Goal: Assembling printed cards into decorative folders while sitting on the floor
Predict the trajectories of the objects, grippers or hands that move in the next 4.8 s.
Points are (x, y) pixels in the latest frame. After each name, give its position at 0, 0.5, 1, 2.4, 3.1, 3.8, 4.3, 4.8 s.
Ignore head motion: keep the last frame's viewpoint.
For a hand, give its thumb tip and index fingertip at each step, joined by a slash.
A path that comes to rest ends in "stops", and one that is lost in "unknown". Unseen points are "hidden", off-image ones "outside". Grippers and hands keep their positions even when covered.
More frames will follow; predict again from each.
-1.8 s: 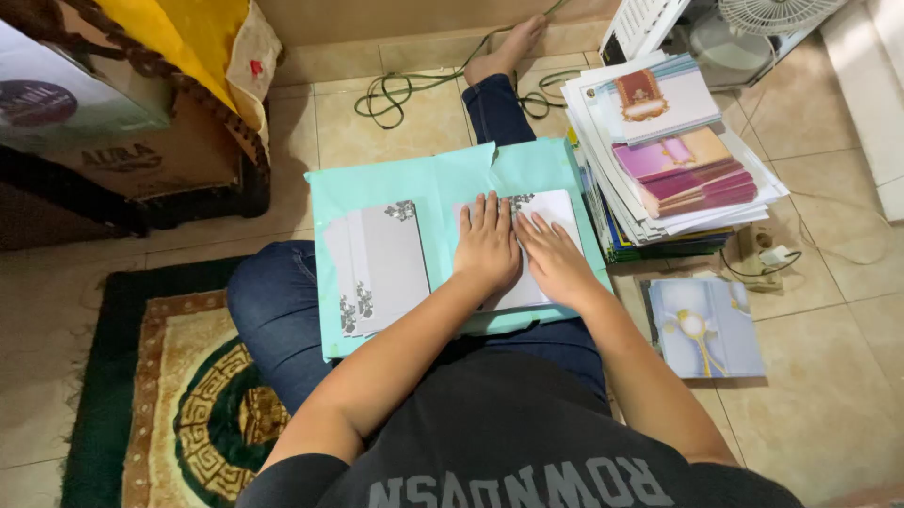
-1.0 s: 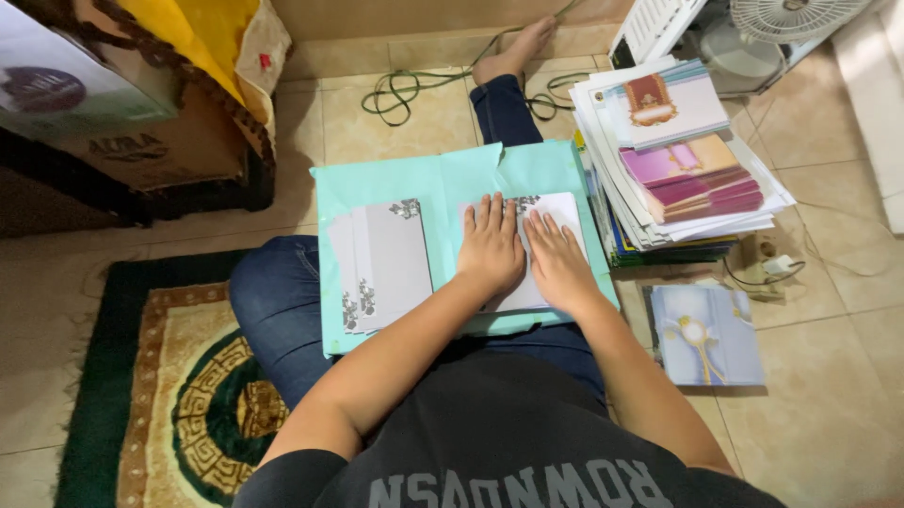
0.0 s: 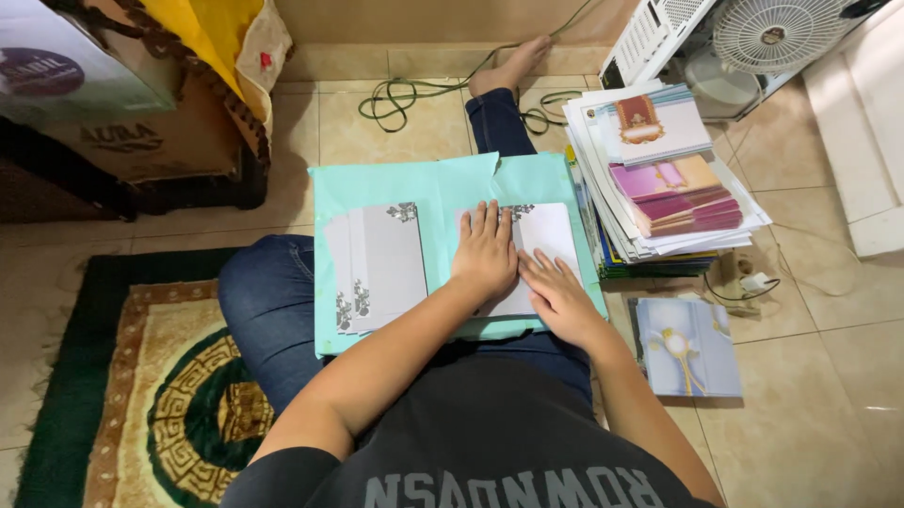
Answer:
right hand: (530, 295)/(515, 267) (527, 243)/(503, 214) (536, 298)/(517, 264) (531, 283)/(522, 250) (528, 249)/(517, 213) (523, 241)/(513, 210) (536, 298)/(515, 264) (530, 267)/(508, 238)

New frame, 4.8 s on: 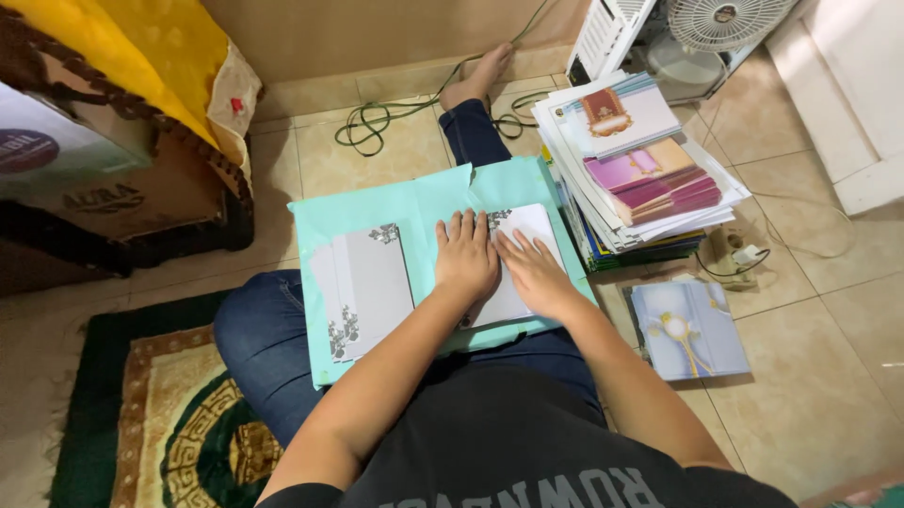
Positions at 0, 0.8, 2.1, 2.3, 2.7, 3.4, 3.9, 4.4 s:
left hand: (489, 243)/(482, 216) (489, 242)/(479, 215) (503, 289)/(502, 251) (501, 291)/(498, 248) (501, 291)/(494, 242) (500, 288)/(493, 243) (502, 289)/(495, 246) (504, 288)/(496, 249)
right hand: (515, 269)/(490, 243) (511, 260)/(486, 231) (508, 250)/(495, 225) (502, 240)/(489, 213) (518, 298)/(507, 266) (515, 282)/(502, 251) (503, 247)/(490, 221) (524, 302)/(508, 269)

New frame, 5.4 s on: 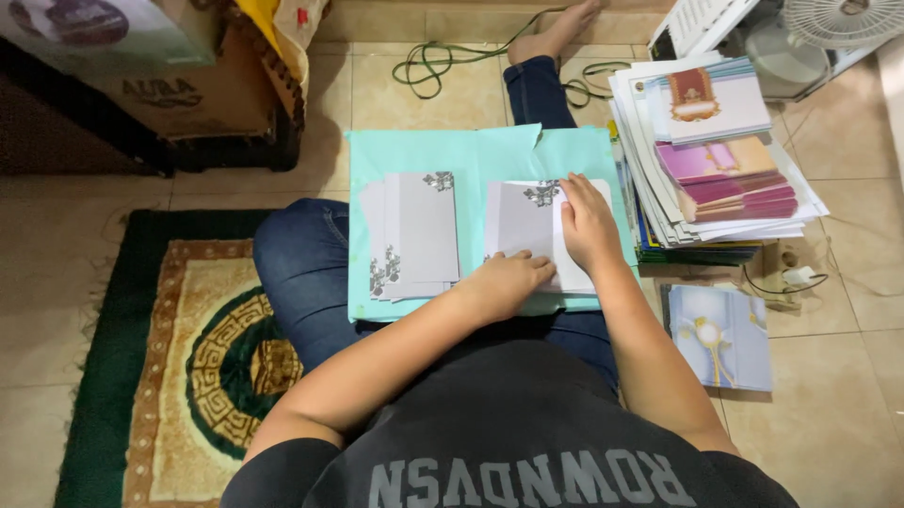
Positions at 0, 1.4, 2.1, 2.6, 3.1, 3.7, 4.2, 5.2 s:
grey floral folded card: (520, 234) (427, 231) stops
stack of white floral cards: (568, 243) (568, 243) (578, 229) (580, 231) (617, 239) (659, 212) (676, 207) (626, 224)
left hand: (524, 287)/(553, 271) (561, 248)/(564, 207) (551, 246)/(532, 197) (550, 251)/(533, 208) (568, 263)/(564, 206) (528, 216)/(537, 193) (538, 230)/(543, 185) (539, 241)/(531, 219)
right hand: (562, 203)/(561, 181) (565, 205)/(566, 180) (596, 231)/(618, 204) (595, 237)/(622, 218) (623, 233)/(628, 229) (669, 226)/(689, 197) (647, 238)/(704, 203) (614, 267)/(626, 249)

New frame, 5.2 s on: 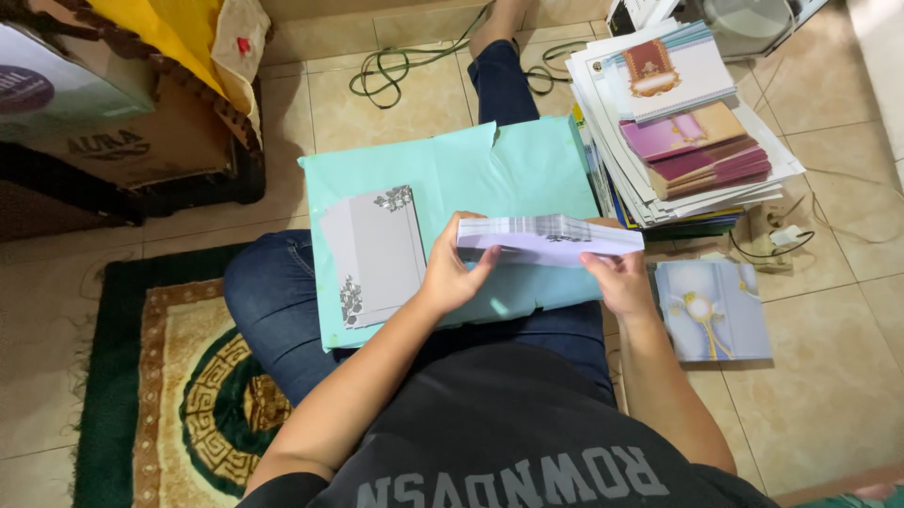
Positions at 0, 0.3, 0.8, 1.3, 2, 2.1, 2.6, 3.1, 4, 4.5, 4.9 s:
grey floral folded card: hidden hidden hidden hidden (533, 239) (533, 240) (519, 238) (506, 241) stops
left hand: (496, 249)/(485, 227) (498, 244)/(486, 223) (504, 235)/(484, 216) (536, 265)/(538, 225) (539, 262)/(536, 225) (541, 257)/(535, 221) (525, 232)/(526, 216) (497, 223)/(469, 177) (517, 230)/(511, 188) (517, 225)/(513, 187) (516, 223)/(513, 185)
right hand: (581, 262)/(590, 243) (583, 245)/(588, 226) (566, 237)/(577, 234) (553, 237)/(561, 231) (582, 252)/(590, 234) (586, 246)/(580, 229) (553, 257)/(538, 240) (542, 263)/(531, 230) (542, 272)/(529, 236) (529, 226)/(518, 189) (539, 280)/(526, 242)

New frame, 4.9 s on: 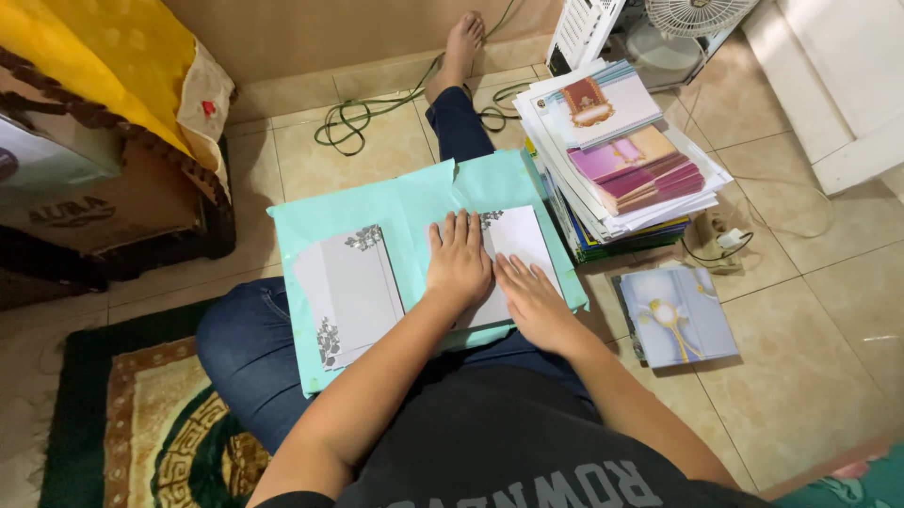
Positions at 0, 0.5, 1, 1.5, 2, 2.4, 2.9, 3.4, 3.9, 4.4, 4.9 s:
right hand: (510, 302)/(493, 267) (500, 275)/(488, 241) (496, 253)/(479, 219) (508, 305)/(493, 269) (500, 262)/(485, 230) (503, 286)/(489, 254) (505, 292)/(494, 257) (492, 249)/(485, 217) (510, 304)/(499, 266) (500, 278)/(487, 247) (497, 260)/(476, 229)

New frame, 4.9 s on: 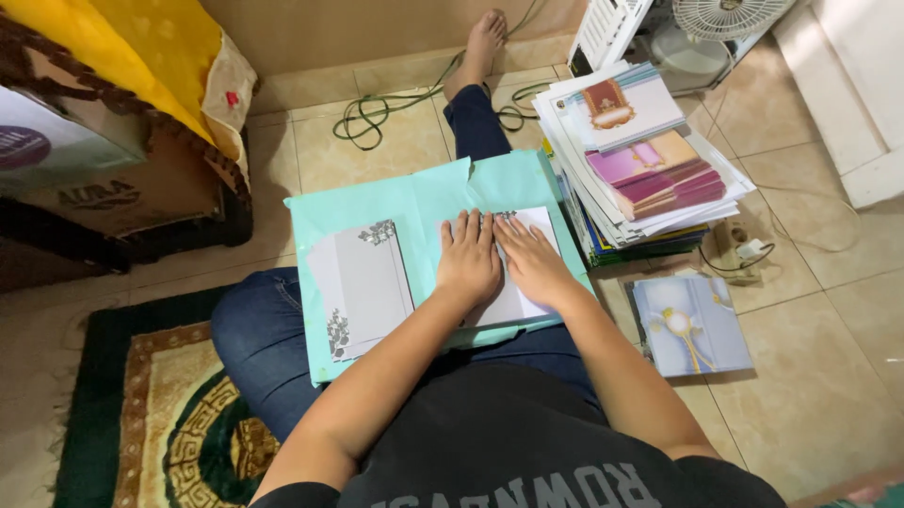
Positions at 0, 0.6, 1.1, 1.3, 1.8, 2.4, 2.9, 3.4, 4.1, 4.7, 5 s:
grey floral folded card: (479, 270) (478, 269) (478, 269) (479, 270) (477, 270) (481, 270) (477, 270) (476, 270) (479, 272) (397, 286) (370, 285)
left hand: (493, 247)/(488, 217) (492, 248)/(485, 217) (492, 247)/(491, 217) (498, 249)/(498, 218) (499, 249)/(497, 219) (496, 245)/(486, 215) (494, 244)/(487, 214) (492, 244)/(484, 215) (485, 346)/(516, 290) (417, 323)/(433, 288) (401, 341)/(405, 306)
right hand: (510, 258)/(491, 227) (520, 299)/(502, 263) (513, 278)/(504, 242) (521, 312)/(512, 273) (511, 265)/(503, 231) (506, 245)/(494, 213) (521, 303)/(500, 268) (507, 263)/(494, 231) (526, 267)/(516, 263) stops

